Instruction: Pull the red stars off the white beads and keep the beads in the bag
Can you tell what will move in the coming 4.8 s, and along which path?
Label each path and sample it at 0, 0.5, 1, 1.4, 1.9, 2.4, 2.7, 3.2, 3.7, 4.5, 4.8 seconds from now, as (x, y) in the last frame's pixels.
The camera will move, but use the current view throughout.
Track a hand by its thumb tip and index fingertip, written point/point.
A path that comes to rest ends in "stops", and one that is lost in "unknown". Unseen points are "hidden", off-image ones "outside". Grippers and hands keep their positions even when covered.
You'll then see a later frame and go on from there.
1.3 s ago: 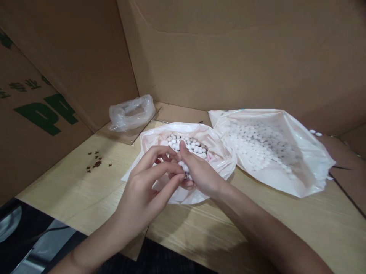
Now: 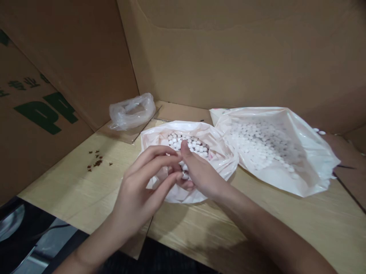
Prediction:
handful of white beads: (184, 169) (191, 163) (190, 165) (190, 164) (187, 163) (186, 173) (185, 174) (183, 177) (185, 178) (188, 174) (190, 172)
white bead: hidden hidden hidden hidden hidden hidden hidden hidden (176, 176) (157, 174) (153, 171)
left hand: (174, 175)/(181, 165) (102, 165)/(103, 160) (104, 167)/(104, 165) (110, 165)/(112, 165) (153, 182)/(157, 180) (171, 179)/(179, 175) (171, 181)/(177, 177) (170, 181)/(175, 171) (168, 185)/(173, 171) (160, 179)/(158, 168) (150, 174)/(155, 162)
right hand: (177, 139)/(175, 171) (179, 152)/(176, 148) (179, 157)/(173, 154) (178, 155)/(173, 153) (178, 160)/(171, 156) (171, 165)/(159, 164) (170, 169)/(157, 167) (171, 169)/(156, 169) (170, 169)/(154, 171) (173, 162)/(161, 165) (175, 160)/(162, 164)

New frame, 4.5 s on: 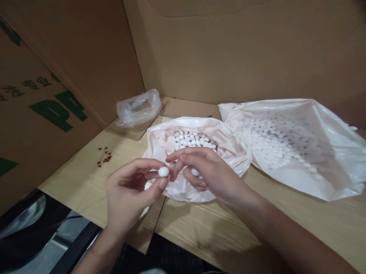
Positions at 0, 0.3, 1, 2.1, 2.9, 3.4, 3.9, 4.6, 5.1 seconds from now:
handful of white beads: (196, 173) (198, 170) (198, 172) (200, 165) (207, 197) (203, 214) (202, 211) (202, 207) (201, 208)
white bead: (164, 172) (159, 169) (161, 179) (158, 181) (163, 190) (159, 195) stops
left hand: (166, 177)/(164, 165) (156, 172)/(161, 160) (160, 178)/(167, 177) (154, 183)/(163, 180) (157, 196)/(157, 184) (155, 203)/(149, 196) (151, 196)/(158, 181) (152, 197)/(153, 189) (156, 200)/(150, 195)
right hand: (180, 159)/(167, 162) (182, 157)/(168, 161) (180, 160)/(169, 166) (174, 167)/(161, 175) (168, 194)/(163, 198) (168, 198)/(156, 197) (174, 194)/(159, 191) (164, 195)/(162, 190) (168, 198)/(160, 192)

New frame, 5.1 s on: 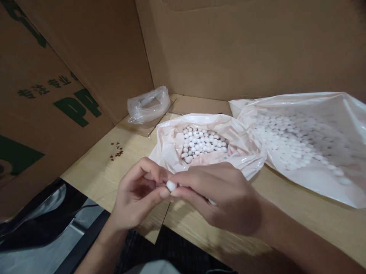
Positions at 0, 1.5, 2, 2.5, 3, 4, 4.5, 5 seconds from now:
handful of white beads: (212, 202) (218, 146) (213, 148) (219, 143) (216, 137) hidden hidden hidden
left hand: (167, 192)/(161, 186) (117, 156)/(117, 157) (120, 154)/(119, 156) (124, 156)/(122, 157) (124, 157)/(123, 157) (131, 161)/(130, 162) (133, 163)/(131, 163) (139, 168)/(135, 164)
right hand: (178, 190)/(171, 184) (208, 129)/(192, 134) (202, 136)/(194, 136) (211, 133)/(206, 135) (208, 120)/(206, 129) (194, 142)/(194, 139) (192, 154)/(184, 145) (197, 145)/(192, 137)

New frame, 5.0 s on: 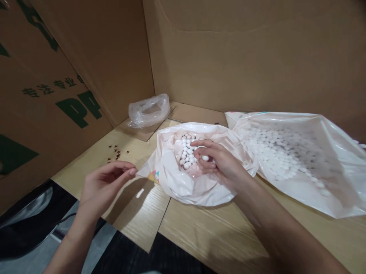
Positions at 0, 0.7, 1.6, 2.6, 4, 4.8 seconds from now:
white bead: (205, 158) (200, 180) (197, 186) (186, 174) (229, 150) hidden
left hand: (139, 173)/(135, 169) (194, 193)/(197, 193) (197, 195)/(195, 191) (182, 180)/(180, 176) (113, 162)/(114, 160) (116, 164)/(119, 161)
right hand: (197, 153)/(191, 145) (187, 155)/(196, 179) (183, 158)/(204, 183) (190, 159)/(200, 189) (220, 134)/(220, 144) (209, 141)/(208, 134)

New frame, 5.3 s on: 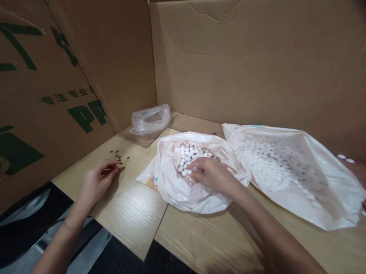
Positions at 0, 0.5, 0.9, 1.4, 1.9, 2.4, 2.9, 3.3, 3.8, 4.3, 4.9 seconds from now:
white bead: hidden hidden (173, 181) (171, 189) (171, 192) (170, 195) (171, 198) (169, 201) (172, 195) (186, 168) (182, 175)
white bead: hidden hidden (195, 182) (195, 188) (196, 189) (196, 192) (196, 194) (193, 197) (204, 195) (206, 169) (204, 177)
small red star: hidden hidden hidden hidden hidden hidden hidden hidden (167, 199) (166, 192) (170, 189)
left hand: (120, 169)/(119, 165) (123, 172)/(121, 166) (146, 187)/(140, 179) (162, 196)/(154, 193) (164, 200)/(158, 194) (168, 201)/(158, 197) (165, 205)/(158, 201) (166, 203)/(156, 202) (165, 202)/(157, 203) (167, 194)/(160, 195) (169, 203)/(178, 199)
right hand: (195, 174)/(188, 172) (188, 166)/(187, 163) (173, 182)/(168, 181) (171, 191)/(164, 187) (171, 193)/(165, 191) (172, 199)/(165, 197) (172, 201)/(164, 201) (169, 203)/(162, 202) (173, 199)/(165, 197) (186, 171)/(181, 166) (181, 176)/(180, 175)

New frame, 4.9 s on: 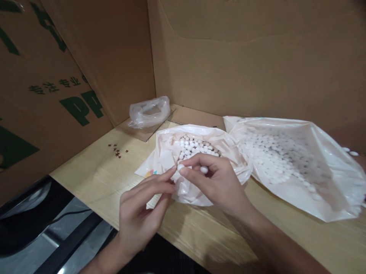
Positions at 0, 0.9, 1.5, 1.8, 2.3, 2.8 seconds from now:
white bead: (204, 170) (191, 172) (183, 174) (181, 177) (180, 180) (178, 183)
left hand: (167, 196)/(176, 192) (174, 185)/(169, 179) (178, 188)/(168, 185) (177, 186)/(165, 187) (177, 188)/(169, 184) (174, 187)/(167, 187)
right hand: (180, 168)/(179, 168) (193, 154)/(189, 142) (178, 161)/(164, 168) (176, 164)/(160, 172) (176, 169)/(170, 191) (174, 171)/(178, 198)

